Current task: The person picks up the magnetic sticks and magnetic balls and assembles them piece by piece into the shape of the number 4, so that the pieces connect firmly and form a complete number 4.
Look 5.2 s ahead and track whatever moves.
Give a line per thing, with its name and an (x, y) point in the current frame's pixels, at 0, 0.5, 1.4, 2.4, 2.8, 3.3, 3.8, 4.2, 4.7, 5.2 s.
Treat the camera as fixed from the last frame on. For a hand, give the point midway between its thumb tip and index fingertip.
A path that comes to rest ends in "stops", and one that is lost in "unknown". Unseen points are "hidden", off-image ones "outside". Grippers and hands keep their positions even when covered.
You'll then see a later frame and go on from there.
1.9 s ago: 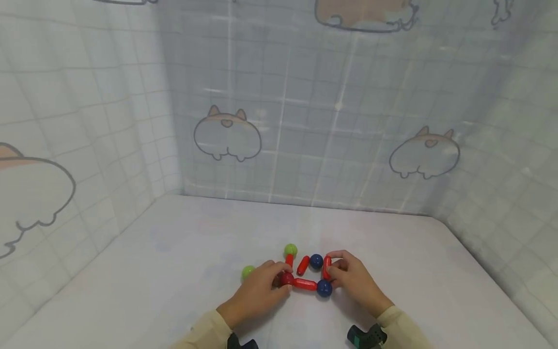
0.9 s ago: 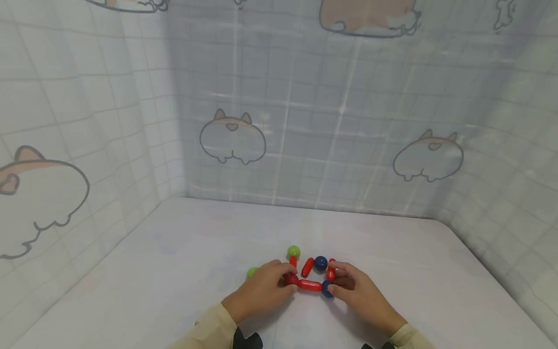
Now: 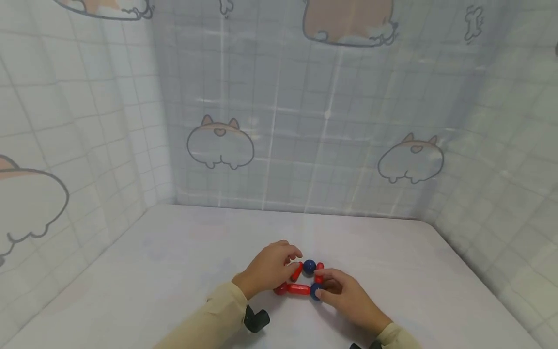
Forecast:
blue magnetic ball: (310, 267) (310, 267) (310, 265) (309, 257) (310, 255) (316, 254) (320, 257) stops
left hand: (292, 264) (302, 265) (306, 272) (305, 260) (306, 257) (312, 254) (316, 258) (315, 258) (312, 256) (297, 254)

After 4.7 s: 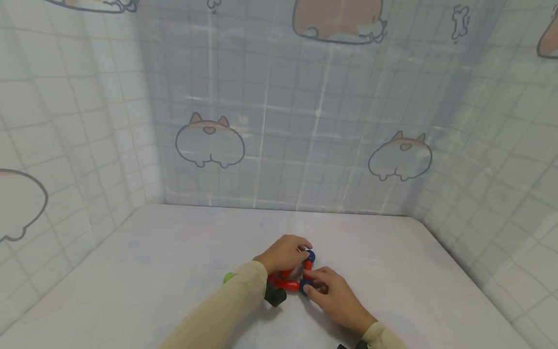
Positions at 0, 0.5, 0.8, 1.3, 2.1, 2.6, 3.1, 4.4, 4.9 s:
left hand: (302, 254) (288, 253) (274, 262) (266, 282) stops
right hand: (295, 282) (296, 282) (296, 281) (305, 275) (294, 258) (290, 260) (280, 268) (279, 274) (278, 272)

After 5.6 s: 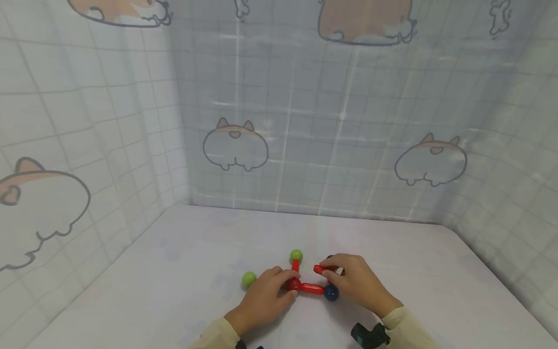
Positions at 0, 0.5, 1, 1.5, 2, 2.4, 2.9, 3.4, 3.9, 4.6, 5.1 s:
red magnetic stick: (322, 270) (340, 276) (346, 290) (346, 301) (344, 303) (341, 302) (338, 303) (335, 306) stops
right hand: (314, 274) (333, 273) (335, 283) (334, 293) (331, 297) (330, 299) (326, 306) (322, 308) (320, 308) (320, 307) (322, 300)

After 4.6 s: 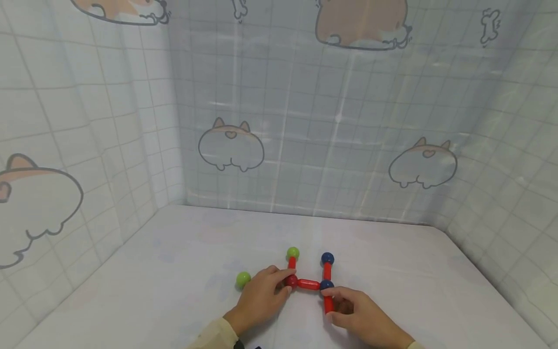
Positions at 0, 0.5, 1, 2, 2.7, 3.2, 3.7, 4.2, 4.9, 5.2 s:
green magnetic ball: (243, 279) (243, 279) (243, 279) (243, 279) (244, 281) (249, 279) (266, 281) (276, 287) (303, 305) (311, 311)
left hand: (287, 283) (287, 283) (283, 281) (252, 257) (240, 277) (246, 282) (261, 286) (270, 291) (299, 307) (309, 318)
right hand: (316, 308) (318, 301) (317, 290) (317, 285) stops

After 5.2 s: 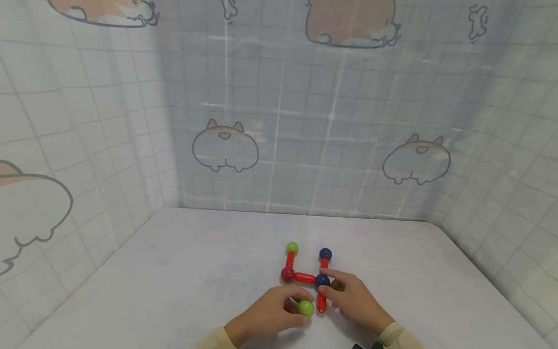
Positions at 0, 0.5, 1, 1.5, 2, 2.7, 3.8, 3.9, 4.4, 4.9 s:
green magnetic ball: (305, 308) (315, 314) (317, 314) (317, 314) (319, 314) (327, 309) stops
left hand: (304, 315) (312, 321) (314, 322) (314, 321) (314, 320) (285, 283) (285, 281) (285, 282) (276, 282) (262, 278)
right hand: (311, 283) (309, 282) (309, 280) (309, 281) (309, 281) (310, 280) (321, 278) (320, 279) (323, 280) (331, 278)

